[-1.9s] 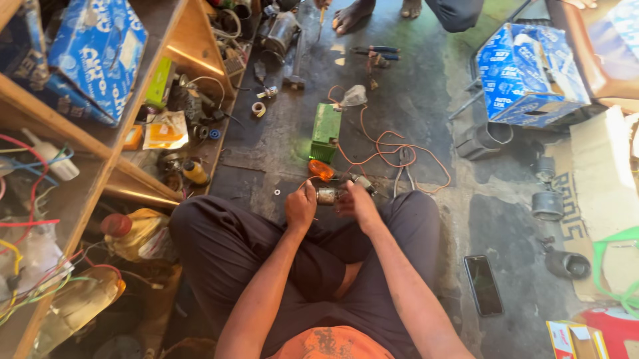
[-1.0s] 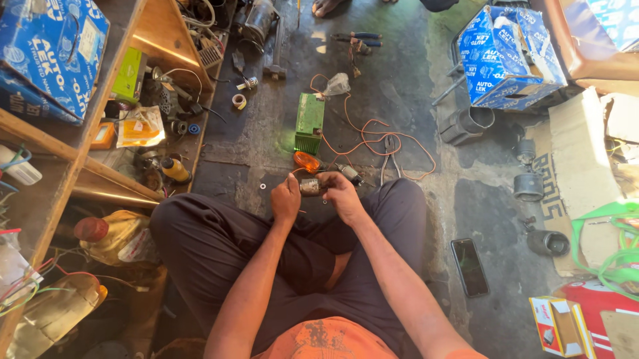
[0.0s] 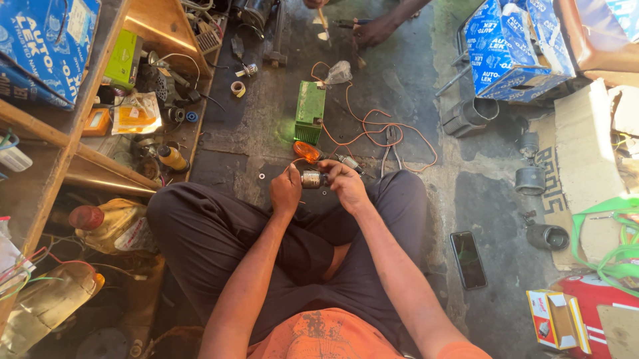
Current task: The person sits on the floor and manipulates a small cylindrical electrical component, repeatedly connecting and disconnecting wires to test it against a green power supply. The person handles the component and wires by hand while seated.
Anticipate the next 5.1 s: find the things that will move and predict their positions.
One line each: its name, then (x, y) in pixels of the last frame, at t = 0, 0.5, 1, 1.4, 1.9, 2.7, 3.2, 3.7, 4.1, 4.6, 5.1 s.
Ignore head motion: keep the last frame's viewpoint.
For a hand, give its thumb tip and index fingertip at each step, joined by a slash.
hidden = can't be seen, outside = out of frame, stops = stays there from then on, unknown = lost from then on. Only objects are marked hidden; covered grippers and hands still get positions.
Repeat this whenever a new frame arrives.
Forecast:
small cylindrical metal motor armature: (312, 178) (311, 178) (308, 178) (313, 181) (312, 181) (310, 178) (309, 179) (305, 172) (303, 168) (309, 176) (307, 176)
right hand: (329, 183)/(329, 174) (329, 181)/(327, 174) (320, 187)/(318, 176) (318, 179)/(317, 180) (319, 175)/(316, 177) (328, 180)/(325, 174) (314, 190)/(317, 173) (519, 120)/(521, 111) (548, 113)/(553, 118) (318, 160)/(311, 178) (320, 176)/(315, 170)

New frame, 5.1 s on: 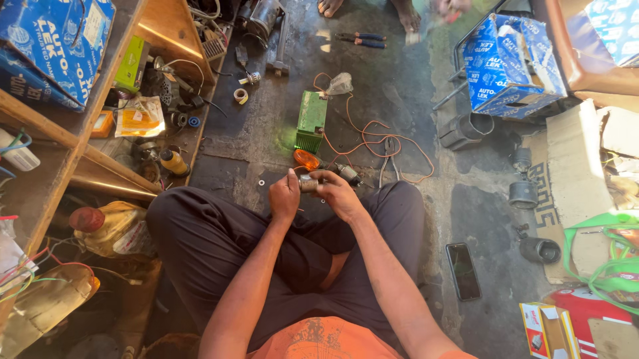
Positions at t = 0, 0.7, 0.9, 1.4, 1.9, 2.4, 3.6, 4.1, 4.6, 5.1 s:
right hand: (320, 184)/(316, 178) (328, 178)/(322, 176) (324, 180)/(319, 186) (318, 185)/(315, 182) (319, 182)/(312, 182) (318, 183)/(315, 182) (318, 181)/(313, 182) (322, 177)/(315, 188) (323, 175)/(312, 185) (308, 198)/(307, 176)

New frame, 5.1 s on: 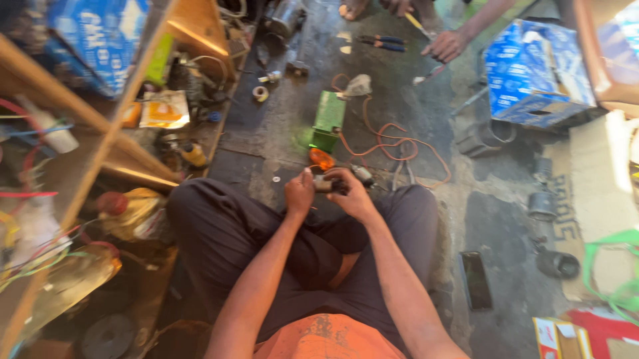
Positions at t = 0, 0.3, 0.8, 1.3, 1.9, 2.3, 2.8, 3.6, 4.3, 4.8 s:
small cylindrical metal motor armature: (323, 184) (321, 183) (327, 188) (330, 190) (343, 188) (328, 186) (328, 185) (323, 183) (337, 185) (343, 186)
left hand: (307, 169)/(311, 177) (307, 169)/(310, 180) (313, 171)/(314, 183) (318, 173)/(316, 185) (334, 182)/(328, 185) (316, 174)/(322, 185) (314, 176)/(322, 187) (310, 174)/(317, 185) (328, 178)/(326, 179) (337, 196)/(331, 188)
right hand: (326, 197)/(326, 174) (327, 184)/(318, 157) (332, 189)/(333, 183) (340, 179)/(335, 189) (349, 175)/(344, 192) (329, 195)/(332, 178) (339, 177)/(332, 189) (332, 192)/(330, 179) (353, 175)/(347, 187) (361, 172)/(352, 181)

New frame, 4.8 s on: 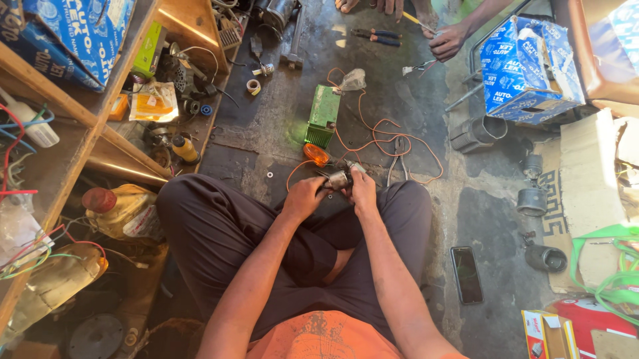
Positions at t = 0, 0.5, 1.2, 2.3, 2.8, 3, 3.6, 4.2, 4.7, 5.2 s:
small cylindrical metal motor armature: (337, 181) (340, 174) (335, 175) (327, 175) (331, 179) (329, 177) stops
short orange test lead wire: (296, 169) (300, 166) (299, 165) (304, 166) (308, 165) (304, 166) (299, 164) stops
left hand: (332, 191)/(325, 182) (333, 179)/(326, 175) (322, 171)/(322, 183) (310, 166)/(322, 176) (316, 168)/(322, 180) (314, 164)/(317, 186) stops
right hand: (355, 167)/(346, 176) (352, 162)/(343, 182) (344, 167)/(340, 162) (337, 176)/(332, 165) (341, 170)/(335, 183) (340, 174)/(334, 173) (332, 177)/(327, 164) (336, 176)/(332, 167) (329, 182)/(327, 166) (326, 185)/(331, 167)

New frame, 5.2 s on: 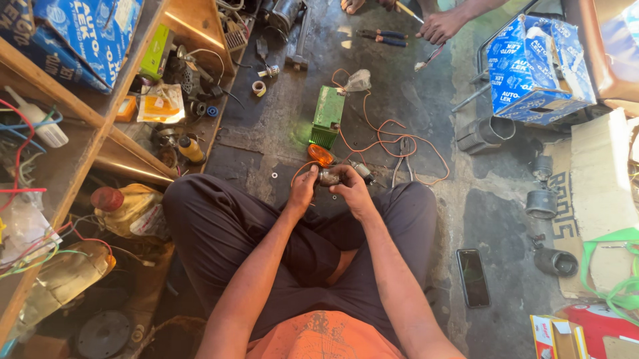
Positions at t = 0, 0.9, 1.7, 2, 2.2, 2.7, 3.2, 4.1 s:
right hand: (329, 186)/(334, 169) (329, 185)/(329, 169) (340, 173)/(333, 179) (337, 187)/(337, 173) (343, 174)/(334, 182) (339, 174)/(332, 180) (345, 174)/(332, 179) (333, 185)/(333, 178)

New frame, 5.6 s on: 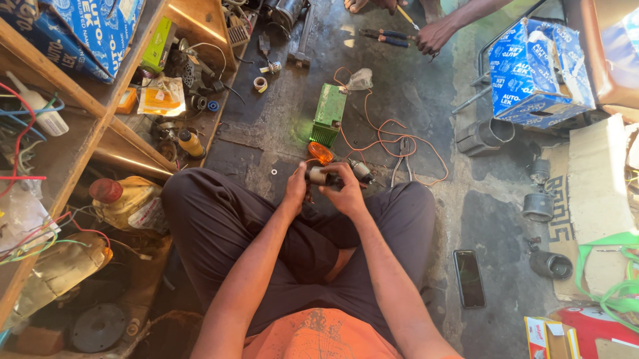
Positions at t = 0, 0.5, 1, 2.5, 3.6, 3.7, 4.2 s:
small cylindrical metal motor armature: (318, 176) (335, 179) (338, 183) (339, 177) stops
short orange test lead wire: (310, 161) (299, 166) (299, 166) (299, 167) (302, 166) (301, 165) (307, 164)
left hand: (301, 164)/(310, 179) (321, 169)/(317, 177) (328, 174)/(321, 175) (325, 171)/(321, 172) (317, 169)/(314, 177) (320, 170)/(316, 176) (314, 171)/(313, 180)
right hand: (320, 189)/(325, 170) (346, 170)/(339, 186) (344, 174)/(335, 193) (352, 165)/(341, 177) (346, 168)/(340, 176) (349, 167)/(341, 178) (344, 171)/(339, 171)

